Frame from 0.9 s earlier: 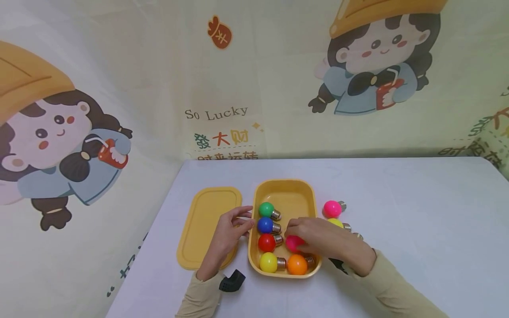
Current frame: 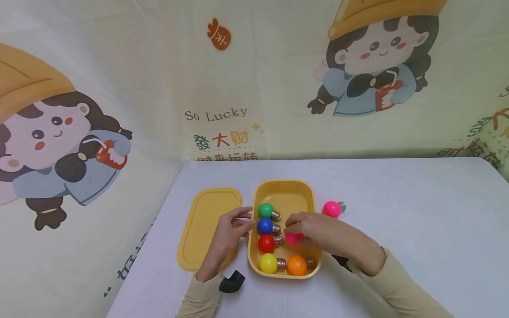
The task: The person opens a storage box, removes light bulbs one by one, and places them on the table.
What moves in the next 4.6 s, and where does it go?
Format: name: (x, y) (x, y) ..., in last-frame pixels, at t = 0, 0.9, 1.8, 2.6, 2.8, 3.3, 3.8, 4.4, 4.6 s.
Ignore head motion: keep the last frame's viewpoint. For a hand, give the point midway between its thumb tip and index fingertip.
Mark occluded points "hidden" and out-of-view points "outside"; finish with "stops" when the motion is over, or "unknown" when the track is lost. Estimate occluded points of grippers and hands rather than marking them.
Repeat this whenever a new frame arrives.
pink light bulb: (294, 237) (304, 218) (322, 199) (324, 193) (325, 192) (326, 192) (327, 196) stops
right hand: (293, 248) (305, 230) (322, 211) (324, 203) stops

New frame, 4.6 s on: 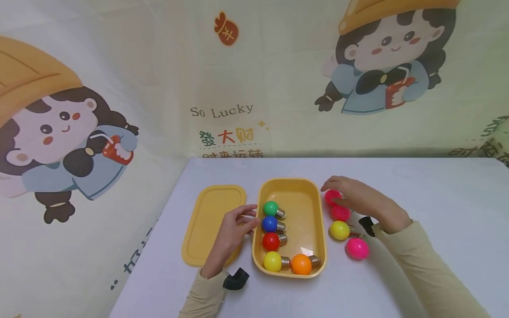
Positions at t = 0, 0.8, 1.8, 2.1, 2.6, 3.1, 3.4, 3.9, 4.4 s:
green light bulb: (272, 209) (272, 209) (272, 209) (271, 208) (271, 208) (271, 208) (272, 206) (279, 204) (290, 201)
right hand: (331, 203) (305, 202) (274, 211) (271, 210) (269, 213) (268, 213) (269, 212) (277, 208) (288, 207)

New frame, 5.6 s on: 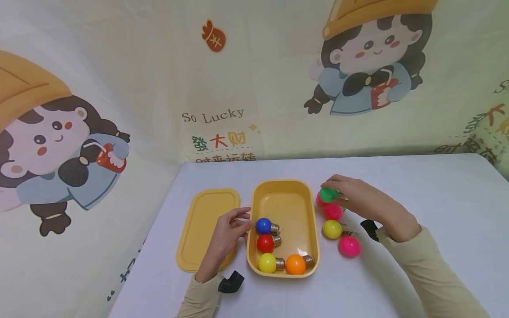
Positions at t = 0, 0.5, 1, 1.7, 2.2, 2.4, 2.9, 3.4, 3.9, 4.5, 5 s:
green light bulb: (328, 194) (342, 195) (348, 196) stops
right hand: (329, 203) (342, 202) (349, 203) (350, 204) (345, 202) (337, 203) (320, 203) (297, 206) (276, 218) (263, 232) (260, 231)

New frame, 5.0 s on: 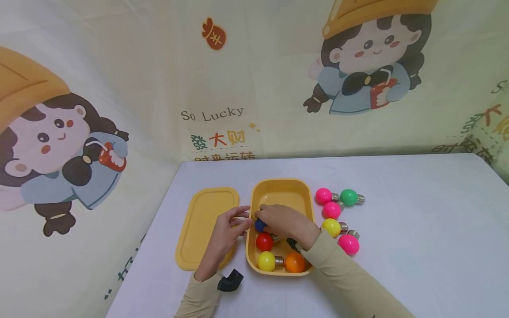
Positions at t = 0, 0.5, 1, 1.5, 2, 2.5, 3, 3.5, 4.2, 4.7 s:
blue light bulb: (260, 224) (264, 218) (277, 213) (297, 208) (315, 203) (338, 204) (351, 209) stops
right hand: (261, 229) (263, 225) (276, 220) (298, 214) (316, 212) (339, 212) (352, 217) (354, 220) (353, 220) (335, 214)

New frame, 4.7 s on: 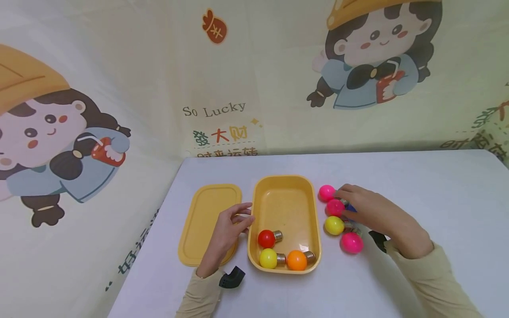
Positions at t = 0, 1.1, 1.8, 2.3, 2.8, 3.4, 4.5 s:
red light bulb: (268, 238) (268, 238) (268, 238) (268, 238) (262, 238) (262, 237) (281, 226)
right hand: (338, 211) (289, 220) (271, 234) (267, 240) (264, 242) (262, 243) (283, 233)

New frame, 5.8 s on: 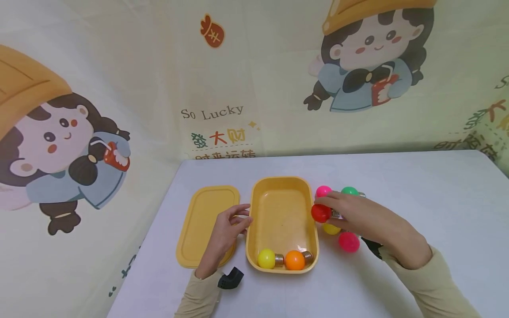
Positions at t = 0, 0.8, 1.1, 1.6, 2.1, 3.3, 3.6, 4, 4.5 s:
red light bulb: (321, 212) (351, 217) (357, 219) (367, 223) (369, 225) (368, 228) (365, 227) (365, 227) hidden
right hand: (324, 222) (351, 226) (357, 227) (369, 233) (371, 235) (371, 233) (364, 230) (347, 227) (328, 234)

